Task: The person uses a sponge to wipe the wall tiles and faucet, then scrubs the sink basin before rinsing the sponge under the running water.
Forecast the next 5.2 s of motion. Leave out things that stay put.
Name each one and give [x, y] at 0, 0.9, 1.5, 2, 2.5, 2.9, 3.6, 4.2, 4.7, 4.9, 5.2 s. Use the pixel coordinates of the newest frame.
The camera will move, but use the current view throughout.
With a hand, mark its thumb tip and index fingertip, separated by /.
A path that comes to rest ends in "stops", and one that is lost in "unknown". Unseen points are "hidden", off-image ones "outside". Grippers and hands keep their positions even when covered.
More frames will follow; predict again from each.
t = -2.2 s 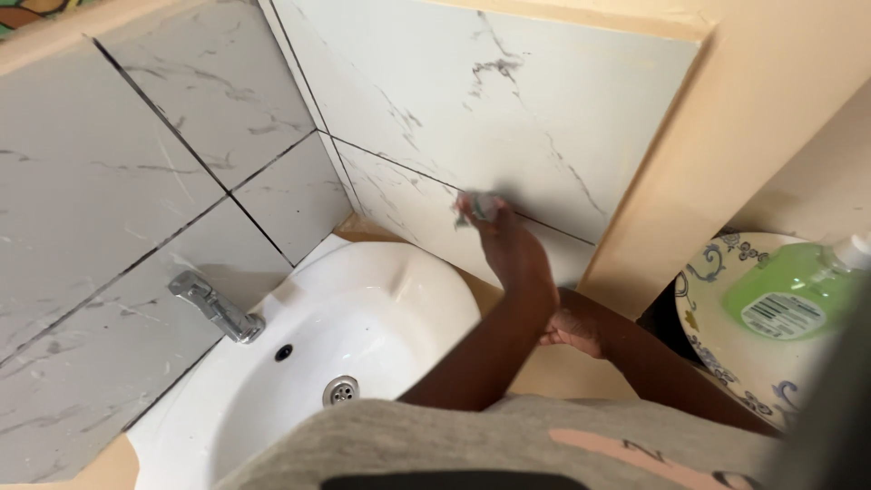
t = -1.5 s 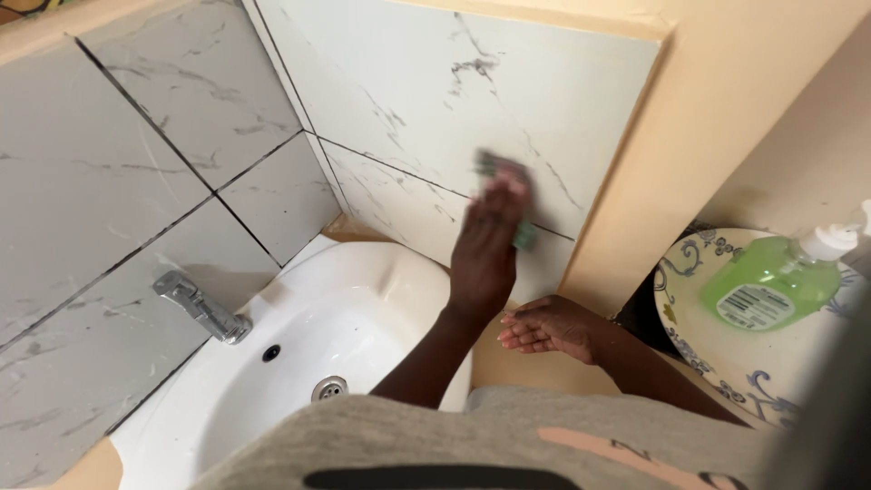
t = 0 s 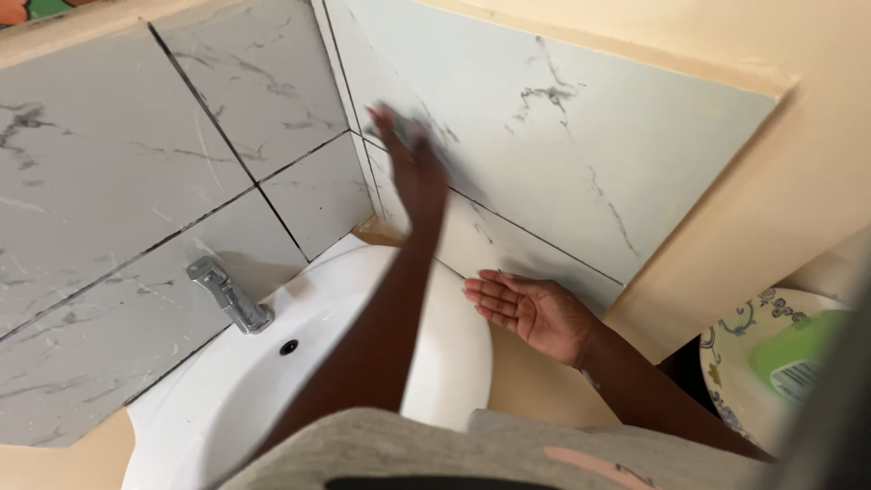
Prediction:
green and grey scouring sponge: [397, 132] [384, 90] [358, 109] [338, 140] [402, 204] [422, 198] [438, 213] [492, 215] [458, 175] [489, 195] [427, 179]
left hand: [417, 129]/[374, 103] [409, 99]/[365, 66] [370, 110]/[346, 98] [349, 140]/[349, 148] [405, 206]/[379, 184] [428, 225]/[402, 178] [457, 242]/[430, 205] [509, 243]/[473, 194] [484, 207]/[445, 165] [488, 230]/[474, 178] [446, 188]/[407, 168]
right hand: [507, 273]/[480, 274] [500, 289]/[483, 297] [499, 305]/[485, 313] [511, 315]/[499, 321] [513, 318]/[501, 323] [513, 319]/[502, 325] [532, 325]/[523, 329] [551, 323]/[542, 327] [544, 327]/[535, 330] [535, 326]/[524, 330] [536, 327]/[525, 332]

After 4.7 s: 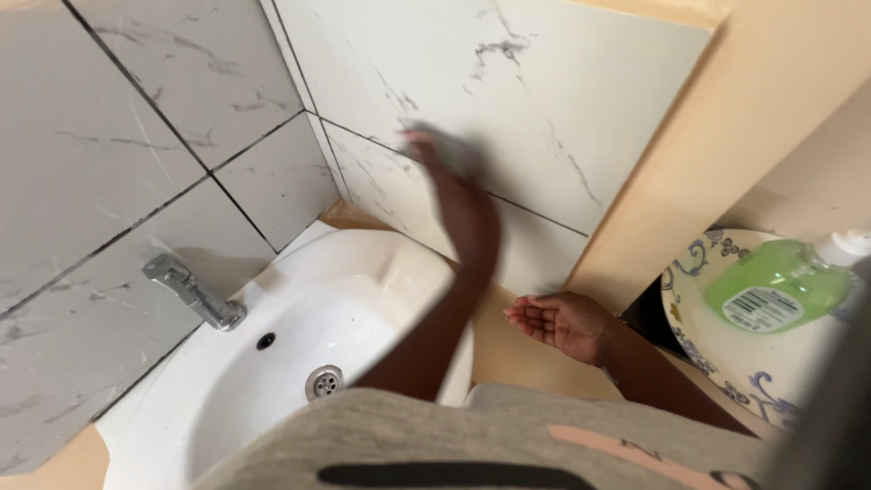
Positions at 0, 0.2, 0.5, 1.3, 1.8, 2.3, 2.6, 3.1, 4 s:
green and grey scouring sponge: [435, 147] [469, 166] [405, 154] [342, 119] [338, 136] [346, 133] [346, 193] [353, 186] [440, 280]
left hand: [465, 179]/[422, 137] [470, 202]/[452, 148] [425, 163]/[384, 144] [353, 124]/[333, 112] [345, 121]/[339, 125] [356, 126]/[350, 126] [351, 188]/[359, 189] [349, 180]/[363, 173] [422, 254]/[442, 259]
right hand: [532, 298]/[523, 302] [523, 297]/[512, 303] [524, 298]/[513, 305] [506, 293]/[497, 301] [504, 277]/[488, 295] [503, 274]/[486, 296] [498, 279]/[480, 304] [492, 229]/[453, 250] [469, 319]/[439, 269]

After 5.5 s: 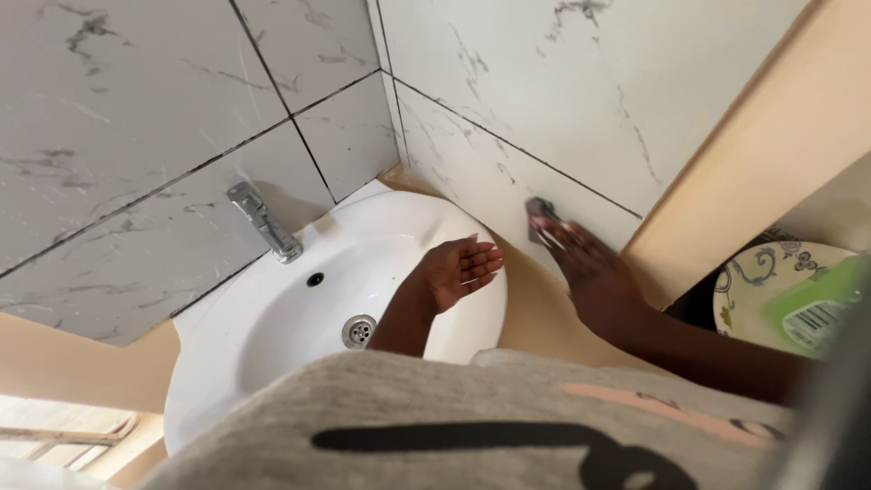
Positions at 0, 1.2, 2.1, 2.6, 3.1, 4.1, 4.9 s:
green and grey scouring sponge: [546, 220] [571, 233] [508, 224] [514, 241] [523, 222] [491, 165] [429, 155]
left hand: [472, 237]/[489, 247] [514, 250]/[528, 264] [472, 256]/[490, 263] [449, 262]/[470, 264] [465, 264]/[486, 268] [482, 193]/[501, 192] [415, 154]/[428, 159]
right hand: [562, 276]/[543, 221] [605, 289]/[581, 236] [537, 261]/[504, 234] [538, 279]/[515, 245] [541, 266]/[527, 223] [511, 215]/[494, 180] [527, 273]/[518, 266]

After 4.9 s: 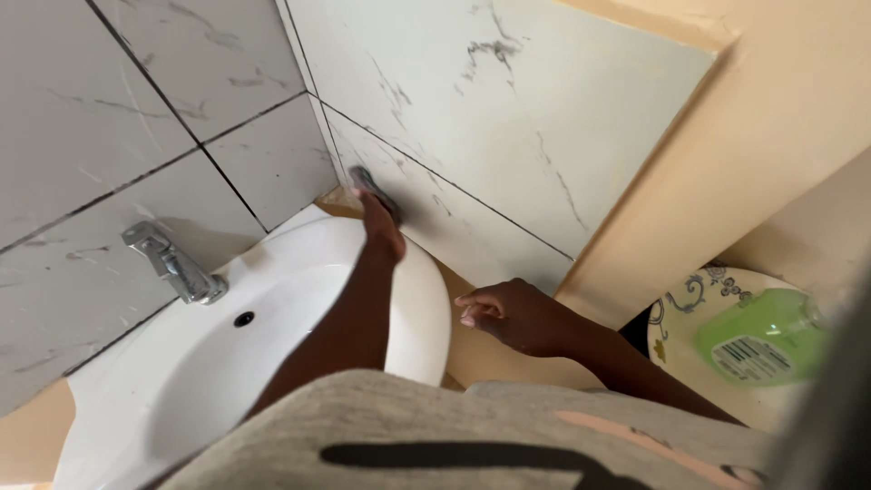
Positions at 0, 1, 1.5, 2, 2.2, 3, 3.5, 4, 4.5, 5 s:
green and grey scouring sponge: [370, 188] [375, 205] [464, 264] [343, 353] [332, 361] [361, 305] [337, 300] [246, 378] [354, 319] [222, 434]
left hand: [355, 189]/[371, 190] [406, 227]/[371, 209] [466, 287]/[462, 268] [344, 368]/[349, 358] [315, 435]/[303, 436] outside/[210, 478] outside/[229, 474] [273, 463]/[283, 452] [267, 459]/[277, 464] [168, 460]/[171, 468]
right hand: [468, 317]/[462, 307] [499, 343]/[503, 321] [475, 343]/[479, 336] [354, 344]/[348, 342] [337, 362]/[328, 340] [361, 342]/[363, 322] [342, 345]/[330, 308] [269, 416]/[241, 391] [353, 364]/[343, 329] [235, 477]/[209, 454]

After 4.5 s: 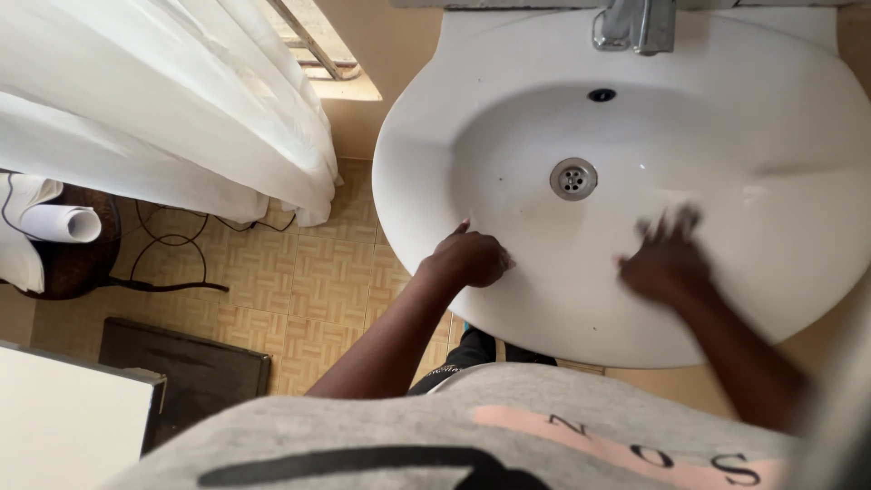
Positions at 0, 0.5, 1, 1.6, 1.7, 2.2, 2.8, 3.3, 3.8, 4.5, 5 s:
green and grey scouring sponge: [671, 226] [482, 195] [684, 196] [501, 183] [507, 143] [694, 114] [664, 124] [649, 121] [657, 122] [616, 106] [622, 144]
left hand: [507, 261]/[503, 267] [473, 195]/[466, 201] [492, 227]/[496, 225] [478, 187]/[483, 181] [468, 177]/[471, 171] [458, 176]/[467, 164] [469, 183]/[480, 177] [475, 186]/[489, 181] [479, 189]/[494, 188] [490, 189]/[504, 190] [630, 93]/[633, 42]
right hand: [620, 259]/[644, 219] [464, 235]/[460, 198] [646, 232]/[659, 186] [479, 191]/[488, 187] [506, 141]/[507, 147] [680, 89]/[680, 92] [657, 113]/[658, 123] [656, 122]/[657, 139] [657, 108]/[655, 129] [673, 88]/[658, 123] [639, 125]/[630, 132]

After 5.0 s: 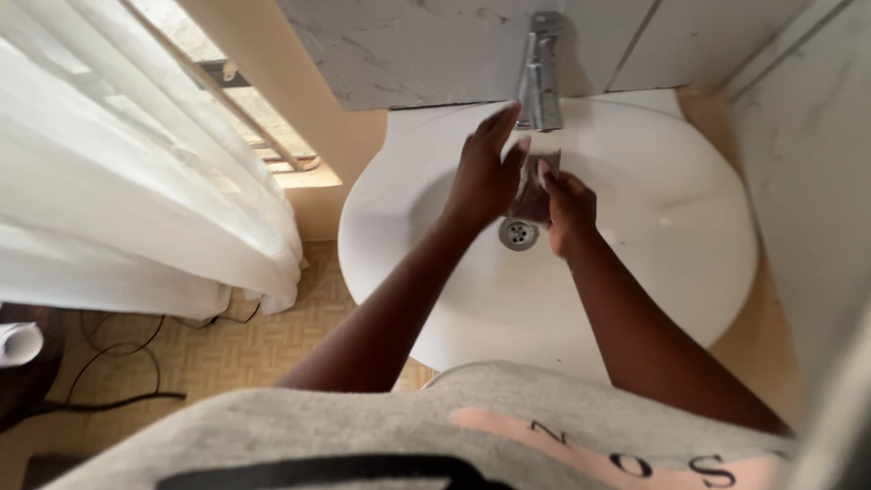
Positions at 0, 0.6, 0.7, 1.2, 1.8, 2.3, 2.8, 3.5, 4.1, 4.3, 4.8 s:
green and grey scouring sponge: [535, 186] [538, 185] [534, 182] [516, 149] [527, 163] [540, 170] [542, 183] [520, 180] [531, 196] [544, 188] [532, 171]
chrome faucet lever: [540, 68] [539, 49] [542, 49] [563, 67] stops
left hand: [522, 146]/[516, 108] [539, 120]/[553, 63] [535, 122]/[556, 63] [497, 150]/[504, 160] [517, 119]/[551, 133] [551, 137]/[552, 149] [541, 151]/[557, 154] [498, 157]/[518, 167] [527, 174]/[545, 178] [539, 163]/[546, 168] [494, 139]/[532, 148]
right hand: [544, 170]/[540, 176] [547, 154]/[529, 130] [540, 158]/[525, 126] [524, 155]/[515, 145] [571, 176]/[549, 191] [581, 197]/[565, 206] [571, 164]/[535, 169] [520, 162]/[521, 128] [550, 143]/[542, 158] [553, 147]/[554, 159] [562, 158]/[570, 142]

